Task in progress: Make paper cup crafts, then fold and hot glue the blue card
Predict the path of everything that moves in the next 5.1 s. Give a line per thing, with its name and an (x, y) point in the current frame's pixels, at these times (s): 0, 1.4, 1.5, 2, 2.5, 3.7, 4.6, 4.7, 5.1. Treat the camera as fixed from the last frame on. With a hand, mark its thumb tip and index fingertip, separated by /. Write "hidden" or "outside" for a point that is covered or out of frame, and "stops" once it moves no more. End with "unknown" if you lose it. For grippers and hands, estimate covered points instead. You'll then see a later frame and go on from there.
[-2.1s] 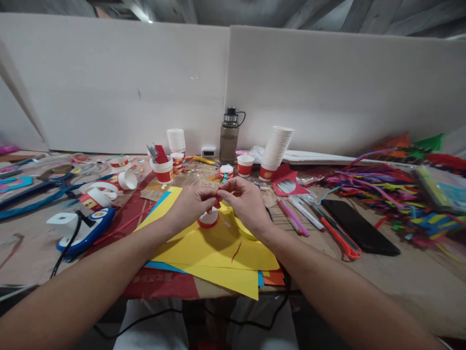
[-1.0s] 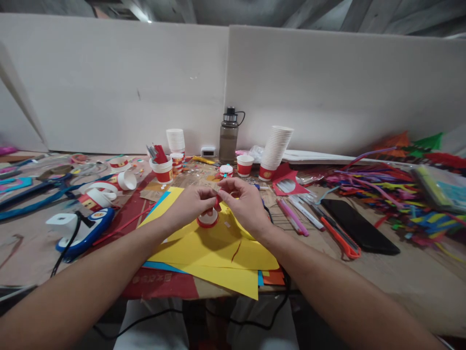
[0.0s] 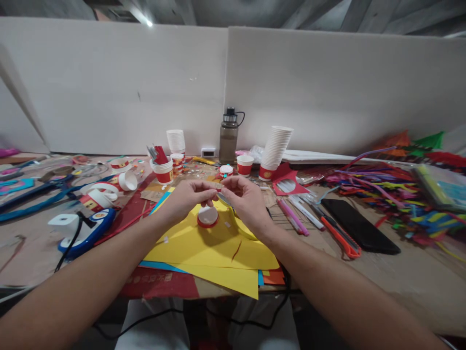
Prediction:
small red paper strip: (216, 196) (219, 194) (217, 194) (219, 193) (206, 180) (198, 175) stops
scissors with yellow and red handles: (242, 224) (242, 224) (242, 224) (242, 224) (242, 224) (243, 197) (241, 205) stops
left hand: (219, 192)/(218, 195) (223, 191)/(222, 194) (226, 194)/(224, 197) (224, 196)/(225, 199) (209, 180)/(208, 182) (198, 172)/(203, 174) (199, 172)/(201, 176) (199, 172)/(202, 176) (203, 176)/(206, 179)
right hand: (222, 189)/(222, 186) (221, 188)/(222, 185) (220, 190)/(219, 191) (222, 191)/(222, 194) (242, 179)/(241, 182) (233, 208)/(229, 193) (231, 211)/(227, 210) stops

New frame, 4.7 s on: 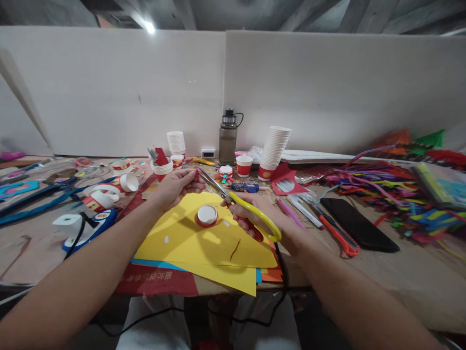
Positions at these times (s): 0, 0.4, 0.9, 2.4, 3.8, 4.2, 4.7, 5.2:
small red paper strip: (198, 175) (199, 176) (199, 176) (200, 180) (210, 182) (210, 182) (205, 177) (190, 169)
scissors with yellow and red handles: (239, 204) (239, 204) (238, 206) (240, 210) (242, 222) (242, 222) (242, 222) (237, 209)
left hand: (198, 172)/(201, 176) (202, 176)/(205, 179) (202, 179)/(204, 184) (203, 176)/(205, 181) (215, 185)/(214, 191) (214, 185)/(213, 191) (211, 182)/(209, 188) (193, 170)/(193, 176)
right hand: (229, 210)/(224, 208) (229, 209)/(225, 209) (229, 211)/(224, 212) (240, 214)/(240, 208) (217, 188)/(220, 193) (217, 187)/(219, 193) (220, 185)/(221, 194) (244, 216)/(242, 208)

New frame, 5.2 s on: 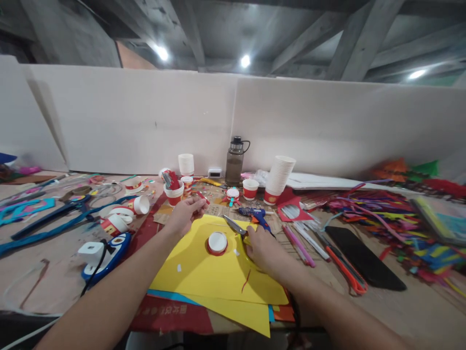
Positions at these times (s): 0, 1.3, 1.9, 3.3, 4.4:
scissors with yellow and red handles: (245, 237) (236, 230) stops
right hand: (252, 245)/(250, 236) (231, 240)/(222, 234) (230, 238)/(222, 234) stops

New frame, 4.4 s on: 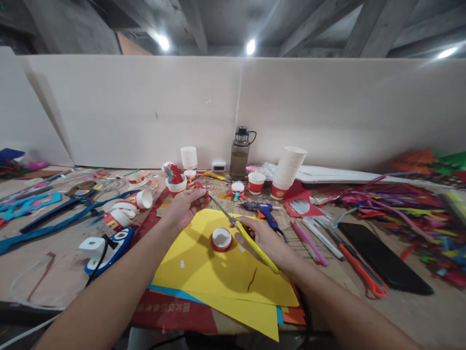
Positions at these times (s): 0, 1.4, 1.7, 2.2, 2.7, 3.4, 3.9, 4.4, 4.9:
small red paper strip: (202, 188) (205, 193) (205, 193) (205, 192) (205, 192) (205, 194) (212, 198) (222, 210) (228, 221)
scissors with yellow and red handles: (241, 228) (242, 231) (241, 230) (242, 232) (242, 232) (244, 232) (246, 232) (259, 257) (259, 257)
left hand: (204, 191)/(205, 192) (206, 192)/(206, 192) (207, 192)/(206, 194) (207, 193)/(206, 194) (208, 193)/(206, 194) (209, 194)/(208, 196) (216, 201)/(207, 208) (226, 215)/(221, 219) (226, 226)/(227, 228)
right hand: (234, 233)/(230, 232) (236, 236)/(230, 236) (238, 237)/(232, 240) (238, 237)/(230, 237) (238, 237)/(230, 236) (249, 236)/(247, 230) (249, 240)/(248, 231) (241, 226)/(238, 214) (231, 223)/(231, 225)

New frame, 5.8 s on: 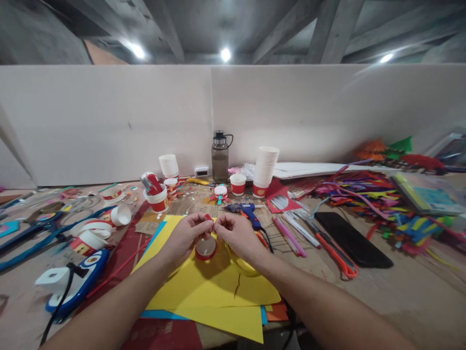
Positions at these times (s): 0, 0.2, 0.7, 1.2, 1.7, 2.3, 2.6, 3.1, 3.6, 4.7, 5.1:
small red paper strip: (210, 220) (204, 217) (193, 208) (191, 209) (204, 216) (203, 215) (203, 214) (209, 217) (213, 223) (198, 212) (192, 206)
scissors with yellow and red handles: (240, 258) (240, 258) (240, 258) (240, 258) (240, 258) (240, 258) (240, 258) (240, 258) (240, 258) (231, 242) (227, 218)
cut-down red and white paper cup: (205, 248) (205, 248) (204, 248) (186, 257) stops
left hand: (214, 224)/(211, 225) (207, 218)/(204, 223) (194, 207)/(192, 210) (190, 205)/(187, 207) (207, 218)/(203, 224) (205, 214)/(201, 220) (204, 214)/(202, 219) (206, 217)/(204, 220) (213, 226)/(214, 228) (199, 212)/(199, 218) (192, 207)/(192, 211)
right hand: (214, 225)/(215, 232) (211, 227)/(211, 228) (206, 262)/(200, 228) (193, 254)/(195, 228) (209, 222)/(209, 225) (209, 217)/(210, 228) (208, 221)/(212, 227) (214, 218)/(216, 222) (215, 225)/(217, 229) (243, 252)/(236, 244) (229, 233)/(222, 209)

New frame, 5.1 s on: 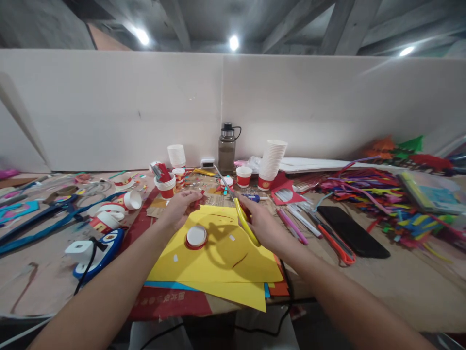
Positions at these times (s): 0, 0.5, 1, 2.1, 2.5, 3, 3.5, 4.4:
scissors with yellow and red handles: (237, 204) (230, 220) stops
right hand: (237, 220)/(231, 198) (227, 225)/(223, 224) (227, 227)/(225, 228) (228, 229)/(224, 230) (229, 230)/(225, 230) (227, 228)/(223, 223) (226, 228)/(225, 229) (227, 229)/(229, 232)

